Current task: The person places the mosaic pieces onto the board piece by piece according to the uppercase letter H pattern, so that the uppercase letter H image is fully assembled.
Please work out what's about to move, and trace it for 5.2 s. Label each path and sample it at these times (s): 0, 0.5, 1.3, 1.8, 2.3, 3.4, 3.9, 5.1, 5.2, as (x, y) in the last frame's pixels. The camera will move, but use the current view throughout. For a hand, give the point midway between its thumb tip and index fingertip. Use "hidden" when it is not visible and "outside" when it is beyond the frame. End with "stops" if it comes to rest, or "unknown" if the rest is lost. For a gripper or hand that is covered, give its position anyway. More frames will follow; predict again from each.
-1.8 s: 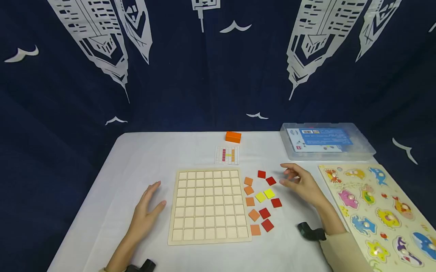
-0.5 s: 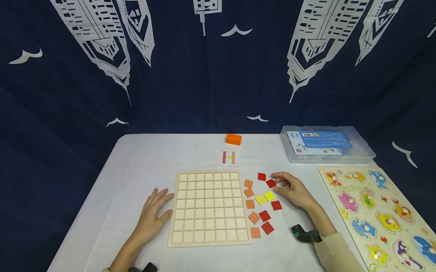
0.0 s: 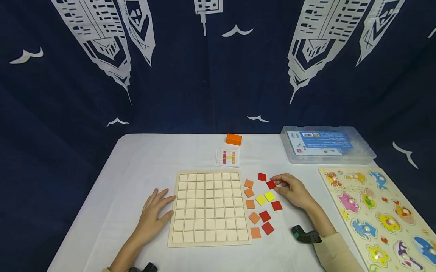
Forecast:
red square tile: (271, 184) (274, 181) (207, 178) (200, 185) stops
right hand: (278, 184) (280, 181) (213, 180) (207, 186) (209, 185) (286, 201) (283, 204) stops

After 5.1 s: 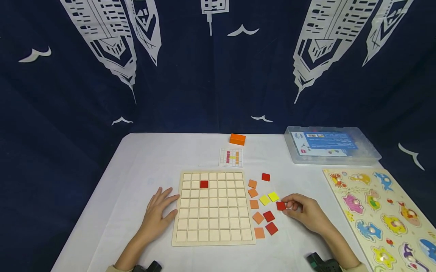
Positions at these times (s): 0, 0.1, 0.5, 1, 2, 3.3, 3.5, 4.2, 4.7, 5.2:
red square tile: (281, 206) (282, 204) (261, 193) (213, 191) (204, 192) stops
right hand: (288, 206) (288, 206) (268, 196) (220, 193) (211, 194) (274, 175) (275, 175) (273, 177) stops

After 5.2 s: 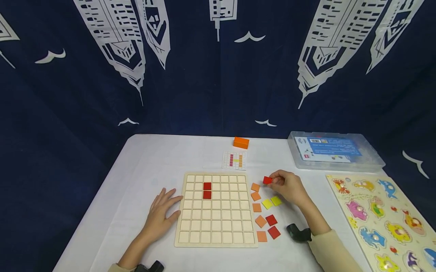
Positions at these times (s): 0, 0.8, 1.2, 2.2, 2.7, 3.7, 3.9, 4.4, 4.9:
red square tile: (268, 181) (210, 202) (208, 203) stops
red square tile: (274, 233) (274, 233) (274, 233) (274, 233) (274, 233) (274, 233) (274, 232) (274, 233) (276, 223)
right hand: (274, 183) (217, 204) (214, 204) (244, 211) (285, 220) (281, 232) (281, 233) (281, 234) (284, 226)

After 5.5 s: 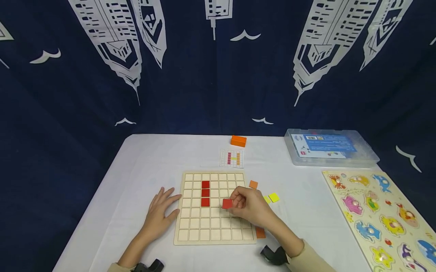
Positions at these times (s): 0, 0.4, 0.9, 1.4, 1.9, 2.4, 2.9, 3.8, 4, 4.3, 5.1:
red square tile: (228, 203) (209, 210) (205, 212) stops
red square tile: (269, 215) (269, 215) (269, 215) (269, 215) (269, 215) (269, 215) (268, 215) (269, 213) (270, 213) (254, 207) (206, 222)
right hand: (236, 208) (215, 211) (214, 214) (224, 213) (269, 208) (275, 210) (274, 212) (276, 214) (276, 214) (259, 211) (213, 223)

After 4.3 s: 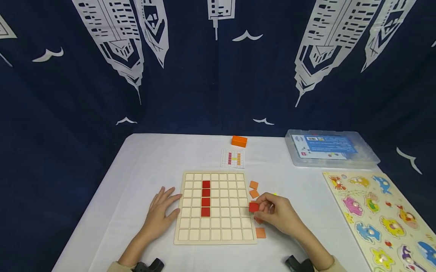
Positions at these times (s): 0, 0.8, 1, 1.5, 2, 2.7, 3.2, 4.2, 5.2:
red square tile: (254, 207) (207, 222) stops
yellow square tile: (275, 194) (275, 194) (275, 194) (275, 194) (275, 194) (275, 194) (274, 198) (274, 196) (230, 192)
right hand: (260, 211) (214, 223) (213, 223) (216, 224) (260, 199) (278, 196) (279, 197) (281, 197) (237, 195)

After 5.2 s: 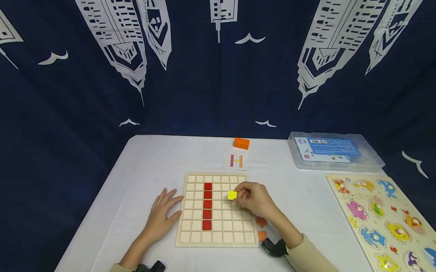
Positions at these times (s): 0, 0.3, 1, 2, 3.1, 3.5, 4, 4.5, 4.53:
yellow square tile: (232, 195) (220, 199) (218, 203) stops
right hand: (239, 198) (227, 202) (225, 205) (245, 202) (275, 203) (274, 204) (274, 204) (279, 205) (280, 204)

